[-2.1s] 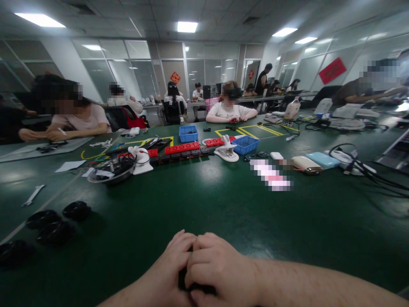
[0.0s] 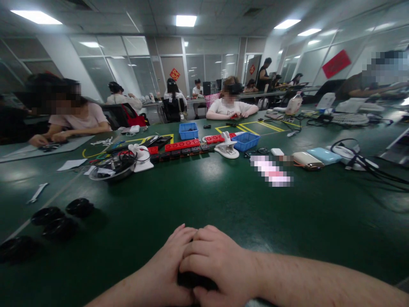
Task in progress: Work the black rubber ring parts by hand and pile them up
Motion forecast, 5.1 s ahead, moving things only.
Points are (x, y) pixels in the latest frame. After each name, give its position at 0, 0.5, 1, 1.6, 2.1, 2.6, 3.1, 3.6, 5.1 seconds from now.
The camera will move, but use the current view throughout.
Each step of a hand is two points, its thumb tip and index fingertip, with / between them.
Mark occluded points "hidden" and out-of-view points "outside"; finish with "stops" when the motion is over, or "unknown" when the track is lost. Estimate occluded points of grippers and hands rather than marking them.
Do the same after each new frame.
black rubber ring part: (195, 271) (195, 265) (196, 270) (194, 264) (197, 261) (193, 260) (197, 260) (195, 260) (198, 266)
left hand: (194, 295)/(213, 245) (200, 291)/(204, 263) (195, 302)/(212, 245) (189, 284)/(206, 260) (197, 285)/(204, 239) (191, 275)/(203, 261) (203, 284)/(202, 242) (193, 277)/(205, 257) outside/(201, 238)
right hand: (194, 298)/(184, 275) (188, 293)/(191, 269) (190, 298)/(187, 270) (193, 285)/(187, 267) (187, 293)/(185, 255) (199, 282)/(191, 279) (184, 293)/(191, 253) (197, 282)/(190, 274) (185, 300)/(187, 259)

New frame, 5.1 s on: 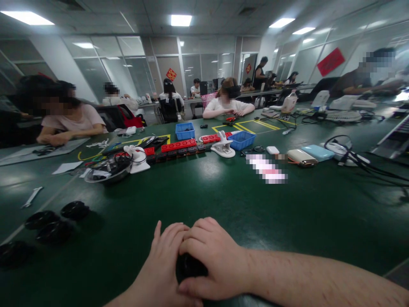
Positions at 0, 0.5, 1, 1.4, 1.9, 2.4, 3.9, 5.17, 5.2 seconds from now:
left hand: outside/(196, 237) (187, 275)/(198, 255) (196, 296)/(198, 237) (186, 272)/(196, 251) (191, 282)/(199, 239) (192, 284)/(195, 259) (191, 296)/(202, 246) (198, 297)/(198, 237) (199, 294)/(198, 239)
right hand: (178, 298)/(181, 258) (193, 281)/(185, 278) (181, 289)/(182, 260) (188, 279)/(185, 265) (183, 292)/(178, 267) (183, 280)/(183, 271) (187, 284)/(174, 282) (178, 289)/(178, 261) (177, 290)/(180, 261)

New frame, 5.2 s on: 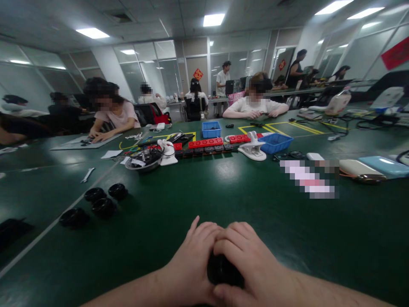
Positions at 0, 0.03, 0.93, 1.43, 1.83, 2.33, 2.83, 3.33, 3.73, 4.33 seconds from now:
black rubber ring part: (225, 265) (225, 265) (227, 268) (224, 265) (226, 276) (224, 269) (219, 263) (225, 267) (223, 264) (225, 264)
left hand: (232, 306)/(230, 241) (233, 303)/(229, 243) (224, 298)/(237, 249) (221, 291)/(227, 271) (225, 303)/(239, 261) (226, 293)/(228, 269) (214, 290)/(229, 266) (231, 294)/(226, 253) (218, 283)/(223, 273) outside/(227, 239)
right hand: (215, 292)/(213, 262) (214, 292)/(215, 262) (225, 293)/(215, 280) (222, 285)/(222, 274) (227, 306)/(219, 291) (215, 294)/(221, 273) (225, 293)/(213, 290) (212, 303)/(222, 264) (225, 282)/(219, 274) (224, 276)/(220, 260)

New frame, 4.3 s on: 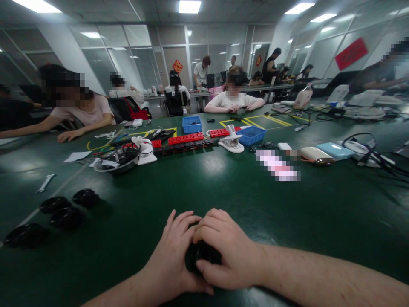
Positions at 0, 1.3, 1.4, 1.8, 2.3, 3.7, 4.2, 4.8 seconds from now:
black rubber ring part: (203, 254) (202, 255) (202, 257) (201, 261) (203, 258) (202, 257) (202, 262) (201, 255)
left hand: (209, 293)/(206, 230) (206, 274)/(204, 252) (203, 275)/(208, 253) (197, 279)/(216, 253) (206, 279)/(203, 249) (199, 273)/(207, 252) (206, 289)/(213, 247) (198, 273)/(203, 260)
right hand: (198, 266)/(195, 252) (193, 281)/(196, 259) (197, 279)/(195, 263) (208, 285)/(199, 287) (190, 284)/(199, 257) (200, 279)/(196, 268) (203, 287)/(192, 280) (196, 276)/(198, 264)

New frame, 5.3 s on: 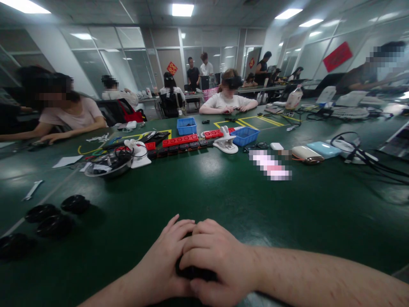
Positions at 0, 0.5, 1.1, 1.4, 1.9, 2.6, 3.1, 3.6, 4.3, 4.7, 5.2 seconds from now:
left hand: (199, 289)/(207, 245) (193, 276)/(198, 262) (196, 284)/(206, 241) (199, 287)/(200, 250) (197, 281)/(203, 262) (194, 274)/(198, 256) (189, 277)/(205, 266) (197, 277)/(201, 250) (196, 284)/(209, 250) (194, 273)/(203, 259) (199, 281)/(208, 234)
right hand: (191, 287)/(184, 274) (187, 280)/(191, 267) (196, 283)/(185, 275) (185, 286)/(195, 260) (198, 292)/(193, 284) (186, 280)/(192, 259) (200, 284)/(199, 286) (186, 286)/(192, 262) (195, 289)/(186, 281) (190, 282)/(188, 271) (191, 292)/(179, 275)

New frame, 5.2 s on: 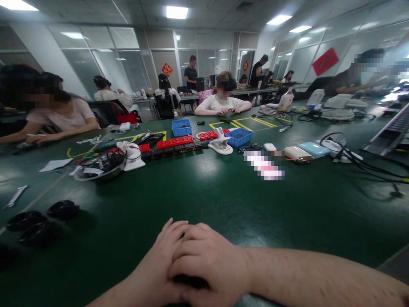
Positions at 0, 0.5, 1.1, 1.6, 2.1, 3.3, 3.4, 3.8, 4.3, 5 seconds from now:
left hand: (193, 285)/(202, 236) (184, 276)/(198, 257) (194, 276)/(193, 244) (182, 282)/(195, 268) (195, 295)/(197, 235) (185, 276)/(194, 255) (183, 276)/(195, 257) (189, 278)/(199, 233) (184, 273)/(192, 255) (191, 292)/(195, 239)
right hand: (184, 297)/(172, 280) (187, 281)/(183, 276) (174, 299)/(179, 258) (190, 288)/(185, 289) (178, 290)/(183, 264) (182, 283)/(184, 264) (189, 281)/(184, 275) (183, 285)/(178, 266) (184, 281)/(182, 265) (185, 285)/(175, 264)

